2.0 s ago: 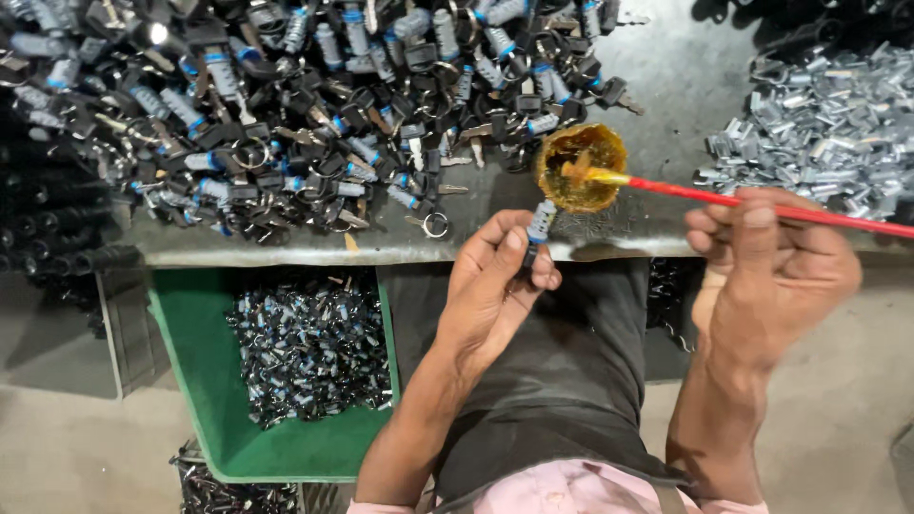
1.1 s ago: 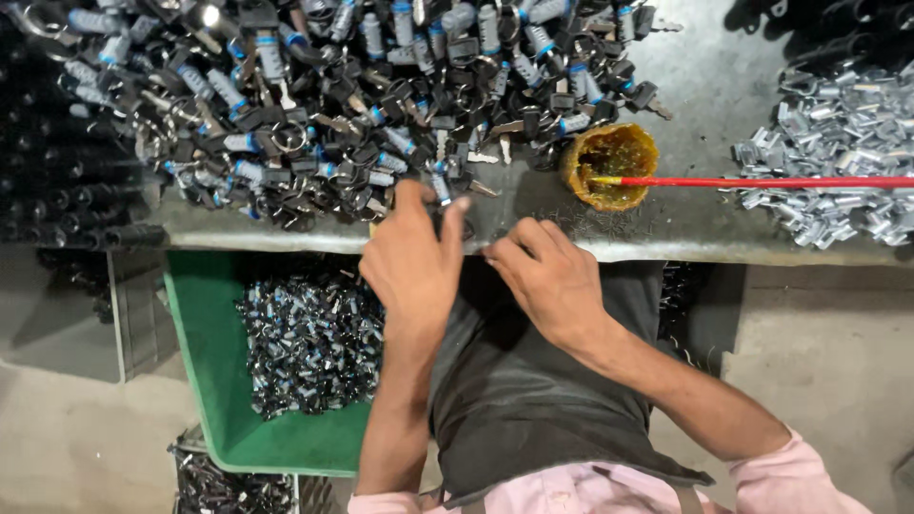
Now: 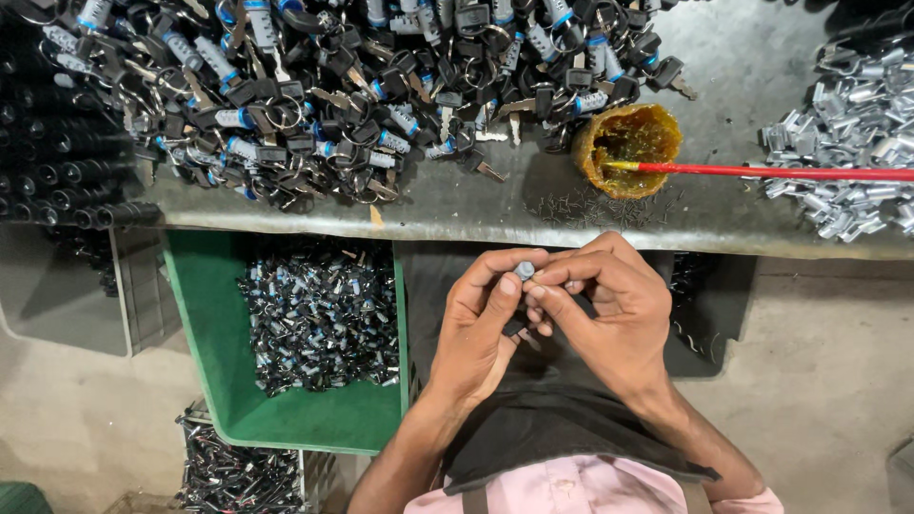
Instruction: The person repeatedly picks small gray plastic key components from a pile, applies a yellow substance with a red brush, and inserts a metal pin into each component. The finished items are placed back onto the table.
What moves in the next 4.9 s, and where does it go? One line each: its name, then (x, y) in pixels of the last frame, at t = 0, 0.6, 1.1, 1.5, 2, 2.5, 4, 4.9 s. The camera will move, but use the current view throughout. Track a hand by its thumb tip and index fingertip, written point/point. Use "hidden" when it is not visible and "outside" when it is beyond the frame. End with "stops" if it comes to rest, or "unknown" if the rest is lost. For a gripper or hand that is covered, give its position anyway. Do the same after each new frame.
red-handled brush: (757, 171) (787, 181) (812, 221) (798, 182) (766, 210) stops
gray lock cylinder with keys: (524, 273) (544, 203) (581, 198) (536, 280) hidden hidden hidden hidden
gray lock cylinder with keys: (440, 148) (440, 148) (440, 148) (440, 148) (434, 156) (437, 253) (464, 172) (455, 171)
gray lock cylinder with keys: hidden hidden hidden hidden hidden (397, 197) (421, 217) (471, 264)
left hand: (510, 280)/(533, 264) (527, 222)/(533, 205) (545, 211)/(566, 203) (503, 278)/(513, 259) (439, 169)/(422, 157) (381, 190)/(405, 193) (456, 186)/(447, 210) (460, 274)/(475, 250)
right hand: (543, 289)/(550, 280) (764, 182)/(775, 169) (821, 215)/(806, 219) (769, 185)/(759, 177) (533, 256)/(529, 214) (541, 254)/(526, 228) (472, 235)/(477, 225) (520, 288)/(528, 274)

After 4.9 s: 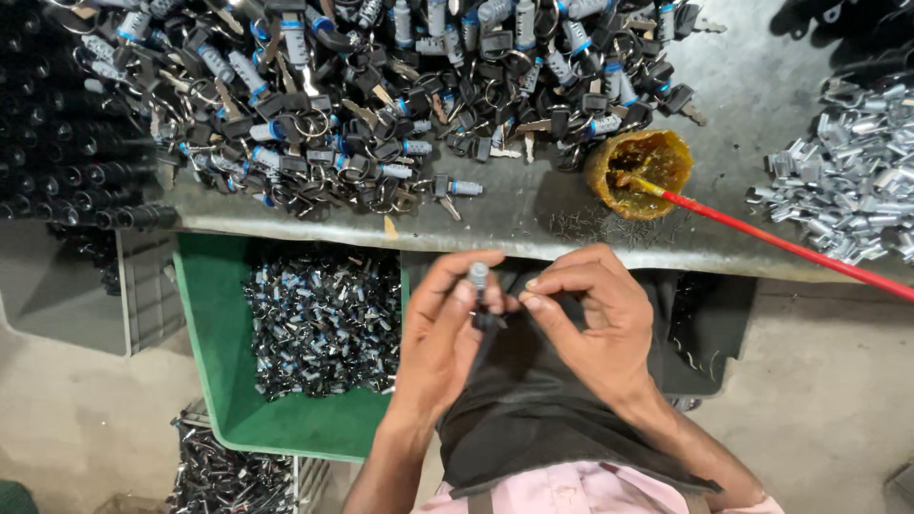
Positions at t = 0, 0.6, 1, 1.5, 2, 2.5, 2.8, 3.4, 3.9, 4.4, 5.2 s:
red-handled brush: (767, 237) (767, 237) (789, 242) (806, 233) (765, 197) stops
gray lock cylinder with keys: (463, 188) (463, 188) (463, 188) (463, 188) (463, 188) (422, 231) (461, 275) (495, 257) (485, 223) (498, 283) (506, 255)
gray lock cylinder with keys: (478, 278) (520, 293) (544, 280) (589, 213) hidden hidden hidden hidden hidden hidden hidden
left hand: (468, 288)/(483, 265) (502, 305)/(516, 288) (524, 292)/(535, 273) (566, 222)/(584, 217) (401, 321)/(392, 306) (428, 241)/(439, 230) (484, 274)/(486, 266) (513, 259)/(510, 257) (500, 228)/(490, 217) (519, 283)/(518, 274) (521, 256)/(517, 259)
right hand: (526, 302)/(534, 289) (533, 310)/(544, 297) (707, 246)/(748, 212) (812, 221)/(798, 218) (561, 295)/(557, 258) (532, 260)/(537, 246) (529, 251)/(529, 237) (531, 265)/(533, 253) (546, 255)/(551, 244) (541, 288)/(545, 274) (541, 264)/(546, 251)

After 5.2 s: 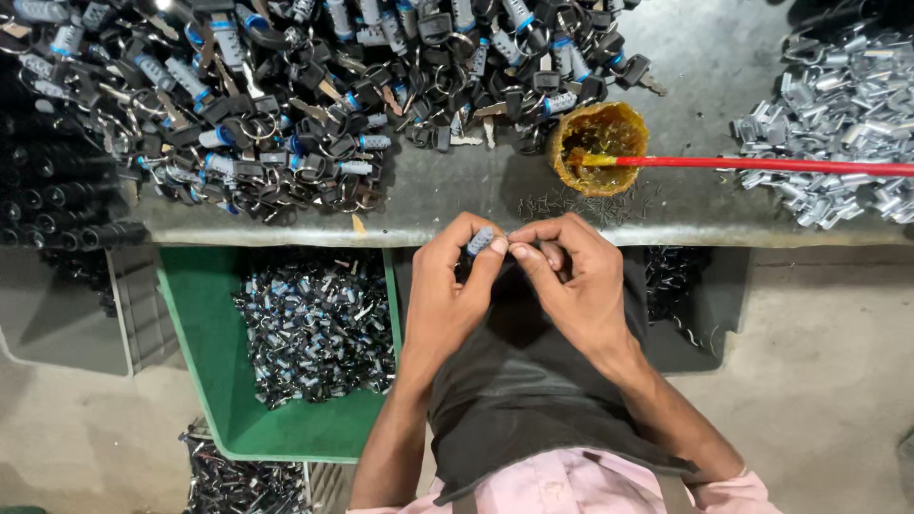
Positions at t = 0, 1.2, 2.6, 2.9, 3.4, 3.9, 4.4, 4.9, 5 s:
red-handled brush: (745, 163) (745, 163) (745, 163) (745, 163) (745, 163) (739, 185) (773, 195) (738, 194) (738, 194)
gray lock cylinder with keys: (480, 243) (515, 269) (512, 267) (516, 266) (524, 274) (518, 225) (557, 200) hidden hidden
left hand: (495, 243)/(492, 246) (508, 283)/(519, 265) (510, 278)/(517, 258) (506, 276)/(515, 256) (512, 280)/(525, 267) (504, 241)/(509, 223) (528, 212)/(545, 207) (362, 304)/(356, 296) (374, 237)/(373, 219)
right hand: (517, 250)/(522, 236) (532, 284)/(541, 273) (533, 276)/(541, 264) (531, 278)/(543, 268) (541, 289)/(559, 277) (705, 181)/(721, 166) (771, 183)/(758, 181) (506, 275)/(504, 233) (496, 261)/(498, 218)

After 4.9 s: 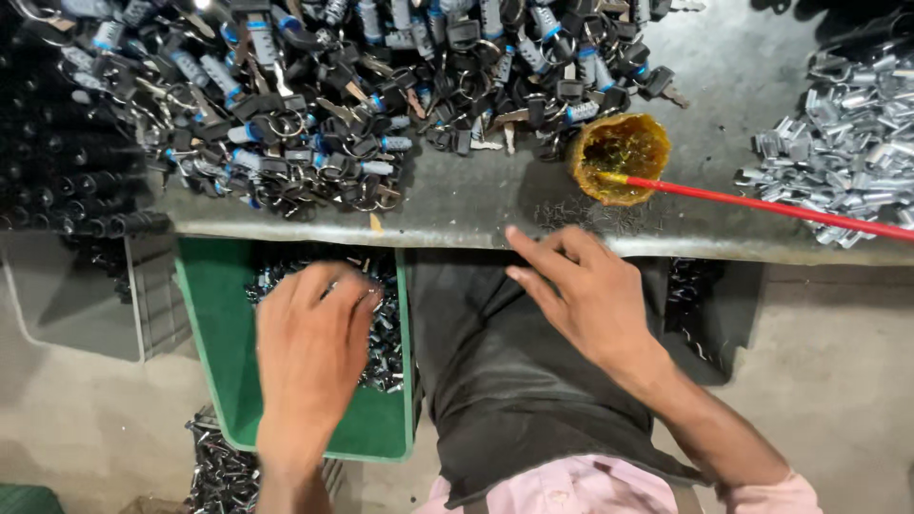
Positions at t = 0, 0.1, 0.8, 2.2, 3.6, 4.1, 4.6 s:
red-handled brush: (757, 204) (757, 204) (757, 204) (789, 229) (760, 199) stops
gray lock cylinder with keys: (377, 167) (377, 167) (486, 257) (572, 204) hidden hidden hidden
gray lock cylinder with keys: hidden hidden hidden hidden (286, 197) (498, 265) (426, 213)
left hand: (375, 304)/(370, 297) (389, 240)/(388, 222) (470, 268)/(475, 246) (540, 215)/(561, 211) (329, 195)/(310, 174) (496, 275)/(507, 243) (430, 210)/(433, 175)
right hand: (518, 279)/(517, 237) (509, 265)/(511, 223) (534, 290)/(547, 280) (795, 211)/(786, 205) (492, 261)/(490, 247) (530, 294)/(541, 283) (533, 286)/(534, 282)

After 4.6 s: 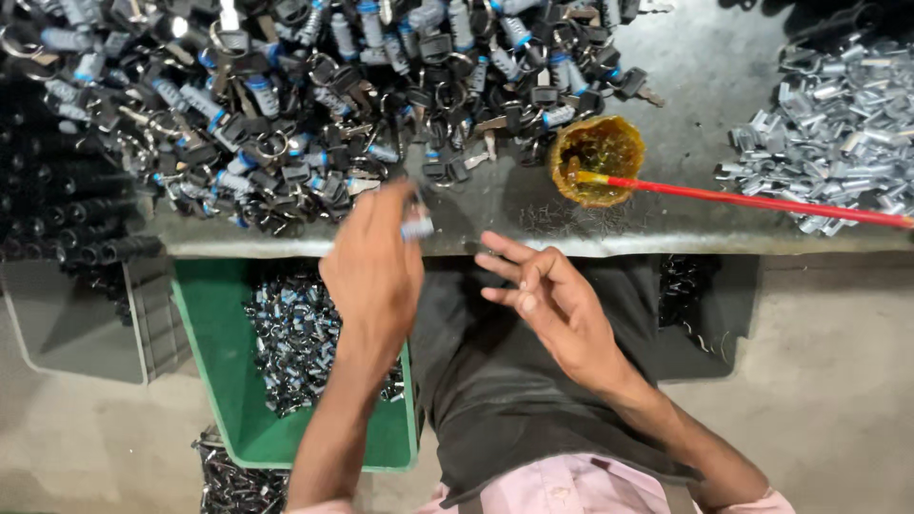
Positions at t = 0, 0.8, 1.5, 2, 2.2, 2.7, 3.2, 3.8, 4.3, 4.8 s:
red-handled brush: (745, 200) (745, 200) (745, 200) (745, 200) (745, 200) (745, 200) (745, 200) (745, 200) (745, 200) (789, 148)
gray lock cylinder with keys: (416, 227) (422, 205) (419, 135) (397, 194) (394, 162) (405, 218) (487, 296) (583, 282) (570, 288) (547, 264)
black-headed key on a ring: hidden (601, 318) (569, 328) (620, 322) (695, 302) hidden hidden hidden hidden hidden
left hand: (419, 225)/(421, 190) (435, 177)/(420, 179) (417, 111)/(390, 95) (396, 165)/(384, 145) (384, 142)/(374, 110) (435, 217)/(422, 190) (496, 302)/(504, 274) (571, 295)/(585, 275) (548, 301)/(565, 276) (529, 274)/(537, 258)
right hand: (524, 296)/(525, 292) (619, 359)/(619, 356) (577, 355)/(584, 350) (630, 332)/(632, 330) (707, 308)/(712, 303) outside outside (597, 301)/(618, 296) (669, 286)/(721, 216) (729, 99)/(736, 84)

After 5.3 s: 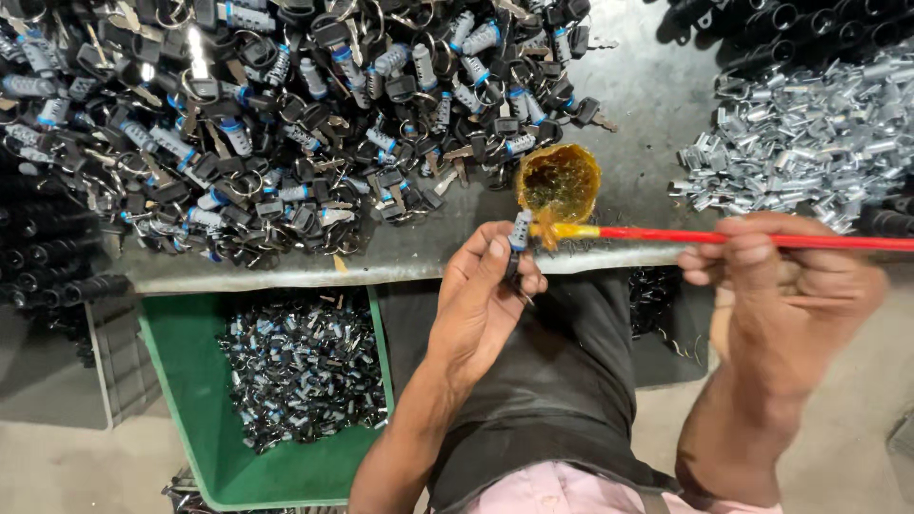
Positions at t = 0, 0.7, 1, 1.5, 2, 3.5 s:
red-handled brush: (728, 238) (682, 231) (682, 231) (682, 231) (682, 231) (688, 214)
gray lock cylinder with keys: hidden hidden hidden (376, 245) (405, 297) (493, 260)
left hand: (498, 243)/(516, 235) (382, 328)/(367, 322) (395, 195)/(368, 195) (385, 247)/(363, 237) (393, 299)/(418, 298) (482, 277)/(485, 260)
right hand: (750, 225)/(734, 230) (526, 307)/(521, 276) (487, 282)/(481, 250) (488, 287)/(473, 255) (478, 286)/(464, 264) (650, 218)/(667, 202)

